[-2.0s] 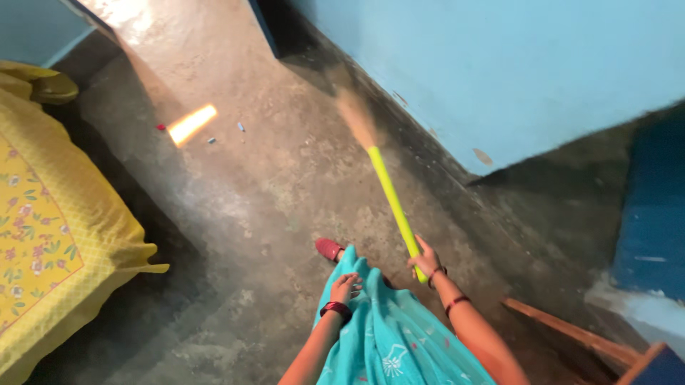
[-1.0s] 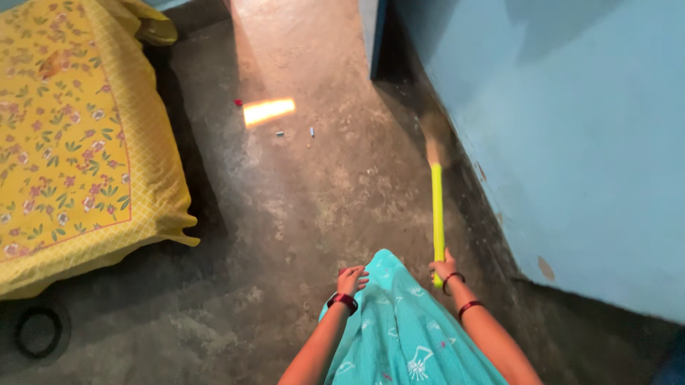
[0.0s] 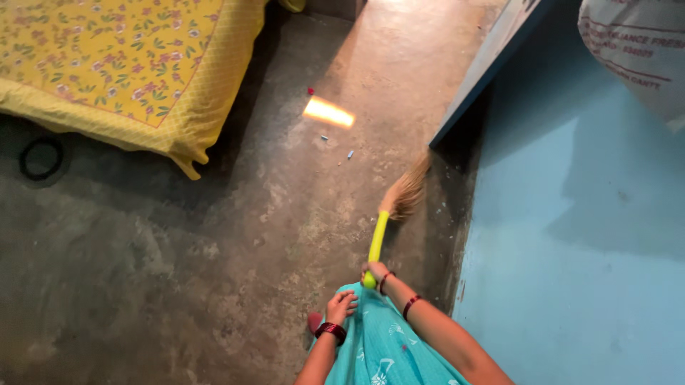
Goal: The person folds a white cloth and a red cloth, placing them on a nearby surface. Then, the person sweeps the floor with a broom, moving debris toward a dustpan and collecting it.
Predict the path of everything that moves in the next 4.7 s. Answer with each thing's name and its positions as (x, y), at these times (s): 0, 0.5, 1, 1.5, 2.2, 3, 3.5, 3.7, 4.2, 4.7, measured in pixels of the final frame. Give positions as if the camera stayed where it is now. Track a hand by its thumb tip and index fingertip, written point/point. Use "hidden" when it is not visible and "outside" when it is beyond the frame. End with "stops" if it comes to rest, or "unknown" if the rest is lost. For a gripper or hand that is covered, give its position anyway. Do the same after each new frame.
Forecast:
grass broom with lime-green handle: (382, 220) (398, 203) (308, 296) (348, 295) (333, 217) (420, 166) (351, 198) (308, 288) (333, 331) (351, 167)
small pale blue scrap: (350, 155) (350, 155) (350, 155) (350, 155) (350, 155) (361, 131) (374, 95) (381, 75) (405, 7) (405, 7)
left hand: (353, 288)/(356, 284) (316, 333)/(320, 327) (335, 360)/(340, 355) (375, 328)/(377, 322) (389, 297)/(390, 294) (380, 316)/(382, 311) (377, 318)/(378, 312) (376, 319)/(378, 315) (381, 345)/(383, 338) (376, 304)/(380, 300)
right hand: (358, 265)/(360, 265) (422, 281)/(420, 279) (396, 337)/(401, 326) (421, 289)/(418, 285) (414, 260)/(417, 250) (467, 195)/(479, 193) (403, 258)/(410, 258) (400, 306)/(402, 295) (388, 295)/(383, 290) (377, 201)/(383, 204)

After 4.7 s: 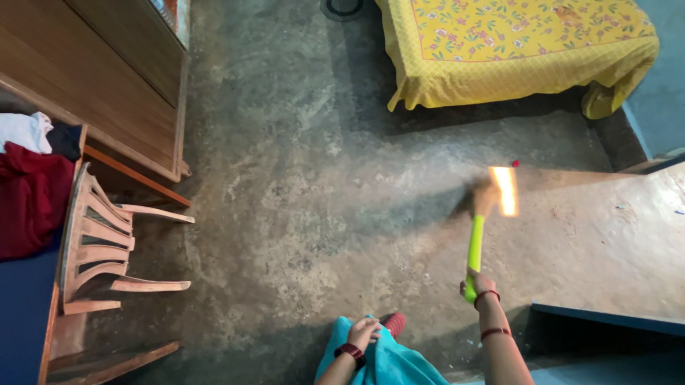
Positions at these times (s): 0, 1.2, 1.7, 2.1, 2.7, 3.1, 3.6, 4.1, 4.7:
grass broom with lime-green handle: (477, 229) (357, 198) (492, 196) (443, 206) (437, 252) (527, 244) (397, 241) (491, 296) (441, 230)
small red scrap: (515, 164) (515, 164) (515, 164) (568, 188) (576, 203) stops
left hand: (379, 312)/(382, 315) (372, 270)/(374, 262) (389, 290)/(395, 288) (408, 281)/(407, 280) (430, 313)/(433, 316) (420, 316)/(423, 321) (435, 314)/(429, 318) (431, 320)/(427, 326) (408, 301)/(415, 309)
right hand: (463, 267)/(462, 274) (395, 240)/(393, 230) (479, 214)/(482, 216) (429, 263)/(429, 266) (464, 326)/(467, 315) (499, 275)/(508, 274) (418, 324)/(423, 308) (488, 366)/(500, 356) (427, 306)/(426, 307)

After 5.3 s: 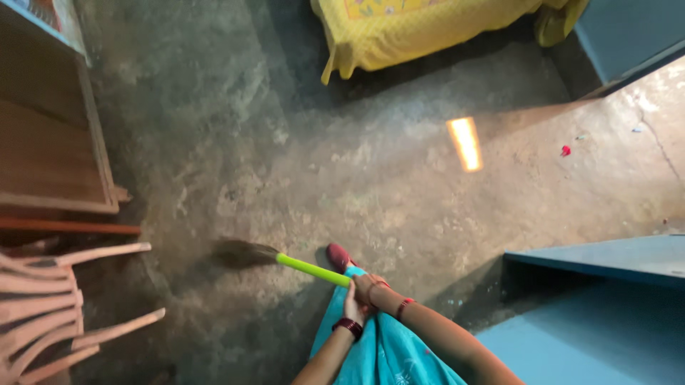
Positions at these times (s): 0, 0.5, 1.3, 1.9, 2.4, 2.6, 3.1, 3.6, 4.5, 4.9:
grass broom with lime-green handle: (291, 262) (447, 173) (410, 93) (508, 91) (427, 16) (457, 20) (554, 45) (557, 8) (540, 7) (540, 7)
yellow floral bedsheet: (423, 21) (423, 21) (423, 21) (423, 21) (423, 21) (423, 21) (423, 21) (423, 21) (423, 21) outside
left hand: (351, 271)/(373, 274) (378, 215)/(382, 210) (392, 149)/(391, 153) (432, 100)/(432, 106) (439, 43)/(439, 50) (432, 17)/(432, 24) (482, 1)/(481, 10) outside outside outside
right hand: (354, 288)/(357, 282) (449, 228)/(456, 235) (426, 148)/(429, 149) (471, 118)/(469, 126) (455, 65)/(459, 62) (463, 70)/(470, 71) (515, 38)/(514, 44) outside outside (554, 18)/(559, 28)

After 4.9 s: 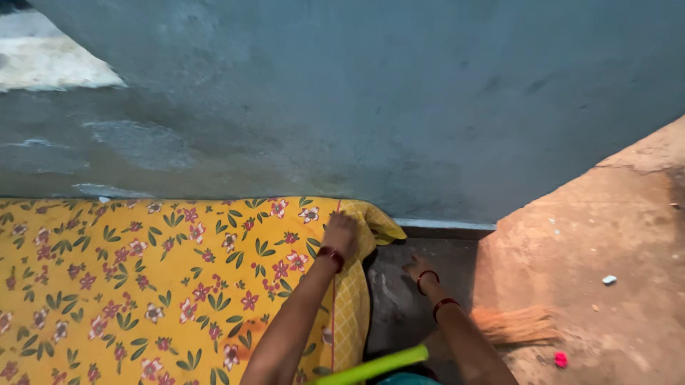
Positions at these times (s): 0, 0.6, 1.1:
yellow floral bedsheet: (182, 294) (225, 270) (232, 263)
left hand: (352, 235)/(352, 225) (376, 219)/(371, 211) (366, 209)/(361, 210)
right hand: (401, 266)/(410, 252) (385, 243)/(396, 223) (389, 224)/(401, 217)

